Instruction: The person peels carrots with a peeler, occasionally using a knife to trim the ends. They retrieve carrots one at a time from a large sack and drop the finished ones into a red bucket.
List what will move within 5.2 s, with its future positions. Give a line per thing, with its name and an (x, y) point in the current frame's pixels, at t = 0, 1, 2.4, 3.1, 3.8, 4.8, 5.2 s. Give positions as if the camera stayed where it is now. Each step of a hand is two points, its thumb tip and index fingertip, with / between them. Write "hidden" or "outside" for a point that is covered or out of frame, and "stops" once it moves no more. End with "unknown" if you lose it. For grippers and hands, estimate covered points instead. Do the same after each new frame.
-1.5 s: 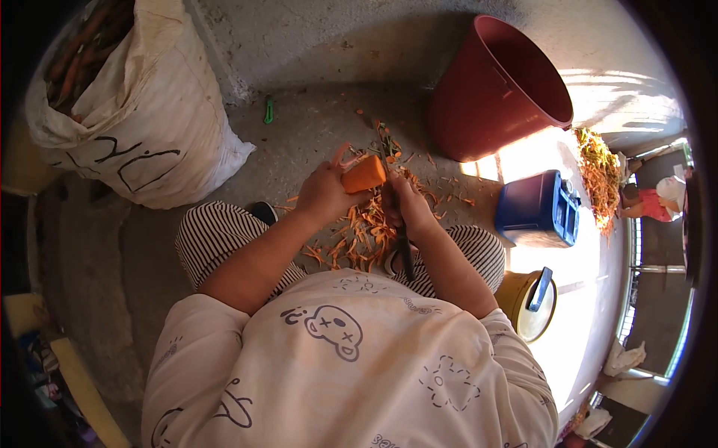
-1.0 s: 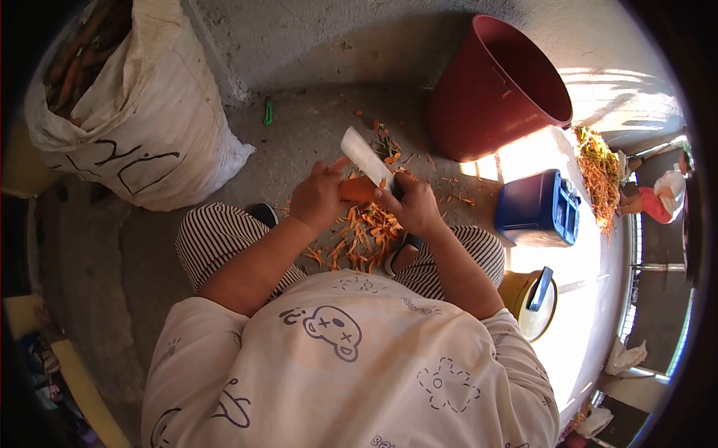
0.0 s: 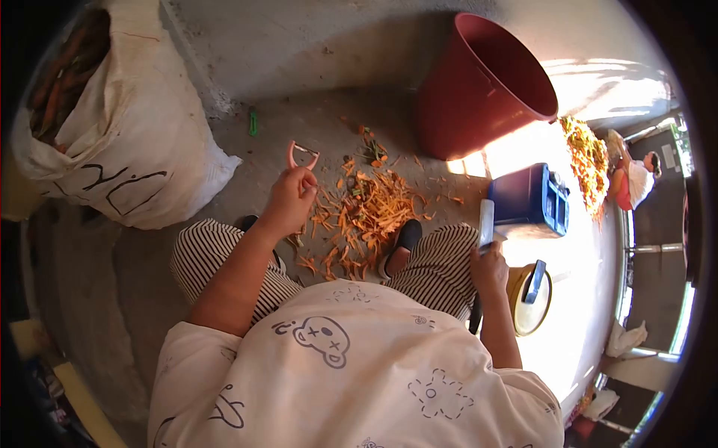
orange carrot: hidden hidden (357, 149) (347, 213) (339, 210) (340, 213) (340, 216)
pink Y-shaped peeler: (301, 168) (383, 188) (376, 160) (362, 195) (359, 203) (406, 163) (456, 154)
left hand: (311, 189)/(311, 186) (82, 65)/(86, 58) (338, 156)/(332, 150) (347, 195)/(353, 209) (333, 201)/(350, 210) (332, 199)/(348, 209) (324, 203)/(343, 216)
right hand: (475, 248)/(491, 249) (393, 204)/(387, 214) (354, 161)/(354, 162) (374, 168)/(374, 172) (374, 173)/(370, 180) (422, 144)/(416, 147) (469, 140)/(468, 146)

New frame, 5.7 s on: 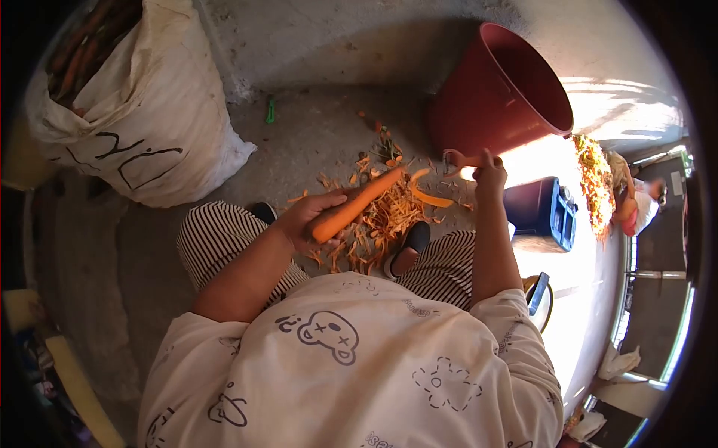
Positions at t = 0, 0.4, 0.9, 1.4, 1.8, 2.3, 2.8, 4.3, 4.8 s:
pink Y-shaped peeler: (468, 161) (363, 210) (407, 180) (454, 160) (375, 205) (373, 207) (443, 169) (361, 216) (467, 162)
left hand: (341, 193)/(358, 202) (356, 194)/(368, 205) (354, 194)/(370, 203) (344, 193)/(362, 205) (352, 194)/(367, 205) (361, 195)/(373, 205) (346, 196)/(363, 207) (353, 196)/(368, 206) (334, 193)/(354, 204)
right hand: (483, 146)/(480, 150) (373, 186)/(371, 188) (421, 158)/(418, 164) (469, 145)/(468, 150) (395, 179)/(390, 181) (388, 181)/(385, 183) (464, 153)/(461, 158) (375, 188)/(373, 190) (484, 153)/(481, 159)

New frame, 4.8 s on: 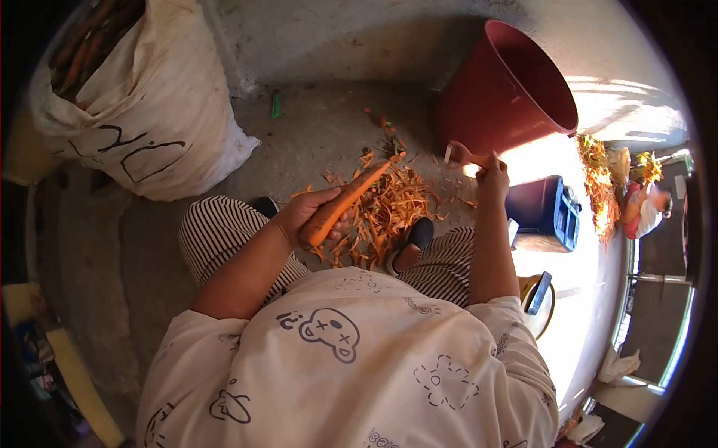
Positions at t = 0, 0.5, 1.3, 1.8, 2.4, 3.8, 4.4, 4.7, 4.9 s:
orange carrot: (344, 203) (351, 217) (351, 216) (353, 210) (353, 210) (363, 224) (361, 215) (352, 207) (360, 203)
pink Y-shaped peeler: (471, 158) (381, 196) (404, 182) (384, 198) (355, 217) (429, 168) (379, 202) (447, 150) (372, 213)
left hand: (337, 186)/(356, 198) (356, 194)/(372, 209) (353, 192)/(366, 214) (353, 191)/(366, 208) (354, 191)/(372, 206) (364, 203)/(377, 224) (367, 193)/(379, 211) (356, 187)/(370, 198) (369, 187)/(383, 197)
right hand: (488, 150)/(485, 156) (404, 171)/(404, 167) (420, 166)/(421, 164) (404, 173)/(400, 176) (364, 191)/(365, 195) (442, 152)/(440, 157) (395, 175)/(392, 179) (456, 139)/(455, 146) (387, 181)/(386, 186)

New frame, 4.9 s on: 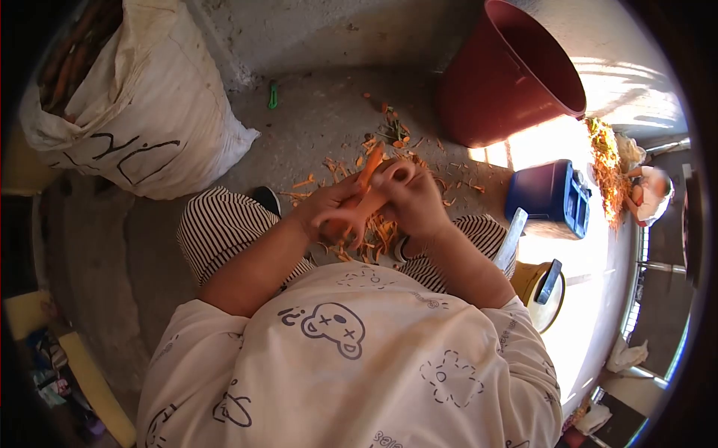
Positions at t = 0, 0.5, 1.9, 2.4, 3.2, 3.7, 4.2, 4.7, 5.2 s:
orange carrot: (355, 195) (356, 202) (347, 214) (346, 208) (354, 184) (378, 203) (385, 216) (362, 205) (353, 186)
pink Y-shaped peeler: (367, 206) (357, 211) (441, 138) (420, 156) (448, 155) (373, 205) (378, 206) (359, 197) (341, 185)
black-handled knife: (510, 241) (510, 241) (510, 241) (510, 241) (510, 241) (503, 262) (447, 183) (432, 224) (380, 174)
left hand: (363, 177)/(380, 187) (360, 179)/(376, 195) (355, 212)/(369, 194) (354, 224)/(359, 186) (356, 200)/(361, 172) (385, 209)/(392, 205) (384, 228)/(388, 222) (369, 213)/(372, 212) (360, 150)/(371, 164)
right hand: (381, 171)/(381, 176) (373, 175)/(373, 183) (453, 120)/(453, 127) (436, 133)/(438, 141) (455, 144)/(455, 148) (485, 269)/(512, 253) (439, 210)/(442, 203) (411, 172)/(410, 197) (376, 198)/(398, 192)

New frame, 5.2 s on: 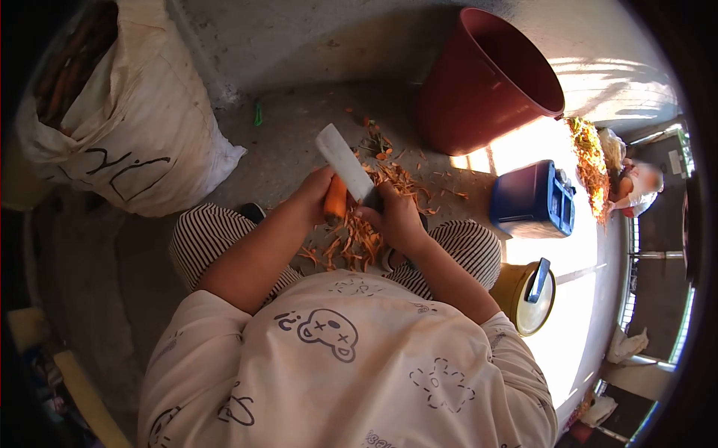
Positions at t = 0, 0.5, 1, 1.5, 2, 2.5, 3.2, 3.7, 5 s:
orange carrot: (337, 197) (337, 189) (355, 174) (354, 201) (353, 198) (352, 207) (345, 222) (348, 202) (344, 212)
pink Y-shaped peeler: (324, 197) (308, 187) (293, 179) (344, 185) hidden hidden hidden hidden hidden
black-handled knife: (358, 181) (340, 192) (402, 165) (410, 223) (392, 199) (377, 172) (362, 188) (398, 206) (361, 180)
left hand: (341, 163)/(353, 175) (339, 168)/(358, 187) (332, 167)/(329, 174) (336, 217)/(343, 201) (334, 218)/(341, 189) (332, 227)/(348, 187) (325, 249)/(326, 239) (342, 229)/(343, 199) (334, 245)/(332, 225)
right hand: (358, 207)/(379, 201) (347, 213)/(370, 207) (381, 175)/(403, 183) (388, 182)/(384, 195) (402, 173)/(375, 201) (368, 215)/(395, 187) (364, 210)/(377, 200) (387, 185)/(381, 196) (362, 200)/(381, 198)

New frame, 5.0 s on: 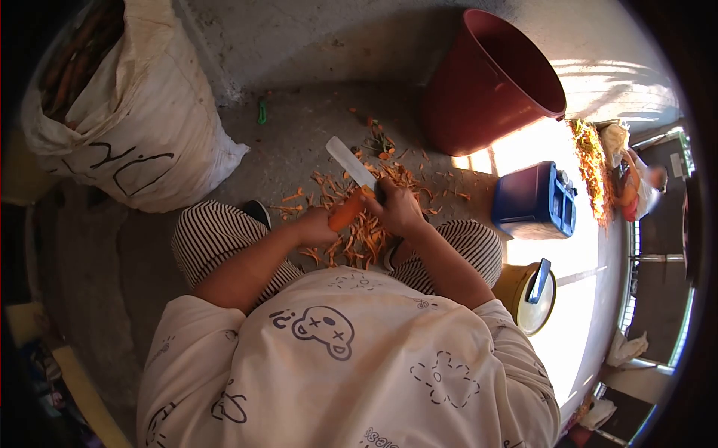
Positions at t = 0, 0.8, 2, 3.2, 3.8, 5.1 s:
orange carrot: (347, 209) (375, 169) hidden hidden hidden hidden
orange carrot: hidden hidden hidden (350, 147) (360, 169) (363, 189)
pink Y-shaped peeler: hidden (321, 161) (53, 86) (433, 146) (367, 180) (366, 187)
black-handled knife: (365, 177) (423, 198) (481, 233) (490, 225) stops
left hand: (337, 242)/(334, 222) (336, 184)/(329, 173) (69, 73)/(62, 65) (315, 157)/(340, 150) (342, 168)/(361, 178) (353, 179)/(371, 189)
right hand: (365, 197)/(383, 195) (420, 138)/(414, 143) (470, 249)/(497, 234) (453, 150)/(451, 142) (392, 144)/(390, 143) (397, 161)/(399, 160)

